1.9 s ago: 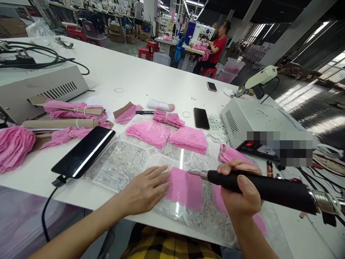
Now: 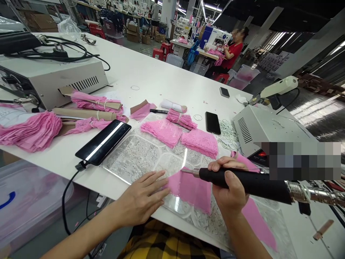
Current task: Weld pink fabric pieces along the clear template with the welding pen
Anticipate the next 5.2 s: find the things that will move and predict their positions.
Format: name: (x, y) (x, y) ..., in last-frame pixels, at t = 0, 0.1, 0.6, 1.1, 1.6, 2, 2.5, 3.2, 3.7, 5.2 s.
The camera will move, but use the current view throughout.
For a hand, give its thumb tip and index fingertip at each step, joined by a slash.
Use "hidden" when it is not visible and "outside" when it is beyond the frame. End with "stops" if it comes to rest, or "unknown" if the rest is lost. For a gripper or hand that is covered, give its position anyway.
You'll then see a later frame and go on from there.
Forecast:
black-handled welding pen: (252, 184) (253, 185) (246, 186) (316, 207) outside outside outside outside outside outside
left hand: (161, 199)/(171, 191) (161, 199)/(172, 191) (160, 202)/(171, 194) (155, 195)/(170, 189) (228, 209)/(238, 209) (249, 228)/(256, 218) (264, 246)/(265, 225) (264, 246)/(265, 226) (265, 250)/(266, 228) outside/(260, 230)
right hand: (227, 172)/(227, 169) (228, 173)/(227, 169) (221, 175)/(220, 172) (291, 193)/(286, 183) (331, 213)/(330, 205) outside outside outside outside (311, 207)/(307, 200)

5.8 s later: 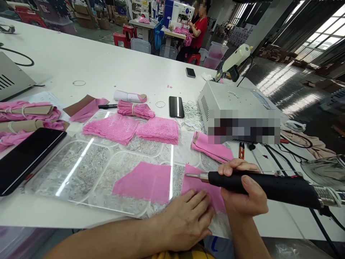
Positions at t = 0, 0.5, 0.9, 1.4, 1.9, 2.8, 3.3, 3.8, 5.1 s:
black-handled welding pen: (268, 188) (266, 191) (302, 200) (298, 200) (289, 195) (307, 205) (341, 230) (343, 233) outside
left hand: (215, 233)/(214, 207) (215, 234)/(213, 207) (214, 231)/(212, 209) (214, 229)/(214, 210) (212, 231)/(214, 210) (212, 229)/(214, 210) (211, 226)/(216, 211) (211, 225)/(215, 211) (213, 222)/(217, 209)
right hand: (243, 178)/(240, 172) (242, 185)/(238, 178) (272, 187)/(268, 177) (265, 182)/(265, 176) (258, 178)/(259, 174) (272, 185)/(271, 181) (303, 206)/(302, 198) (301, 208)/(298, 201) outside/(344, 237)

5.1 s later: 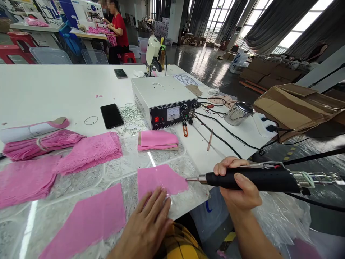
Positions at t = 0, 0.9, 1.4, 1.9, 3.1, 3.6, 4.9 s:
black-handled welding pen: (256, 179) (272, 175) (241, 181) (205, 187) stops
pink lined lace panel: (91, 222) (91, 222) (91, 222) (91, 222) (87, 234) (88, 237) hidden
pink lined lace panel: (160, 181) (160, 181) (153, 182) (113, 215) (93, 228) (93, 231) hidden
left hand: (170, 216)/(173, 200) (174, 223)/(179, 212) (178, 185)/(176, 182) (65, 235)/(69, 233) outside outside (73, 159)/(74, 150)
right hand: (236, 175)/(232, 169) (253, 166)/(255, 160) unknown

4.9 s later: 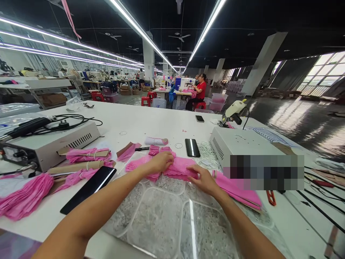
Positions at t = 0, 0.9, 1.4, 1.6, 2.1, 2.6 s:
thin pink lace piece: hidden hidden (183, 168) (185, 172) (198, 191) (215, 223)
left hand: (177, 163)/(177, 158) (157, 185)/(157, 186) (175, 169)/(174, 164) (182, 171)/(180, 167) (194, 196)/(197, 184) (207, 222)/(203, 224)
right hand: (188, 177)/(185, 170) (191, 177)/(186, 174) (193, 177)/(188, 172) (189, 181)/(186, 167) (199, 183)/(195, 185) (222, 221)/(216, 203)

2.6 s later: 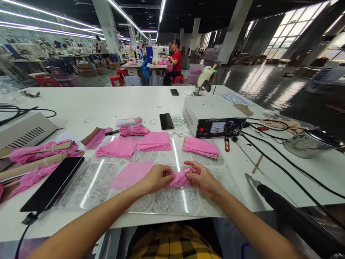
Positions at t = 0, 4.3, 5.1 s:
thin pink lace piece: (181, 178) (186, 190) (186, 190)
right hand: (185, 174)/(183, 163) (207, 149)/(205, 150) (207, 148)/(206, 151)

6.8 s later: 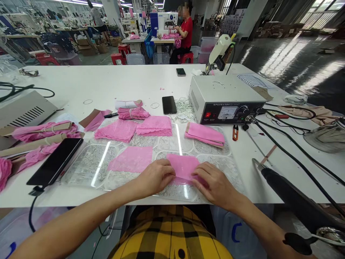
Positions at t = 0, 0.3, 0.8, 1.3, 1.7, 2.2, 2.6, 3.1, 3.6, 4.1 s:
sheer pink mesh lining piece: (183, 166) (181, 163) (144, 159) (139, 168) (140, 167) (136, 161) (134, 161) (133, 161) stops
left hand: (173, 175)/(174, 179) (168, 173)/(172, 177) (148, 148)/(155, 158) (135, 151)/(138, 152) (133, 157)/(138, 152) (125, 153)/(132, 147) (118, 161)/(130, 153) (119, 166)/(125, 157) (119, 164)/(124, 163) (113, 165)/(117, 165)
right hand: (192, 179)/(191, 177) (197, 171)/(190, 171) (155, 153)/(147, 157) (148, 155)/(145, 153) (160, 158)/(159, 161) (153, 150)/(151, 152) (150, 153)/(144, 151) (151, 152)/(150, 153) (152, 150)/(150, 153) (153, 148)/(149, 149)

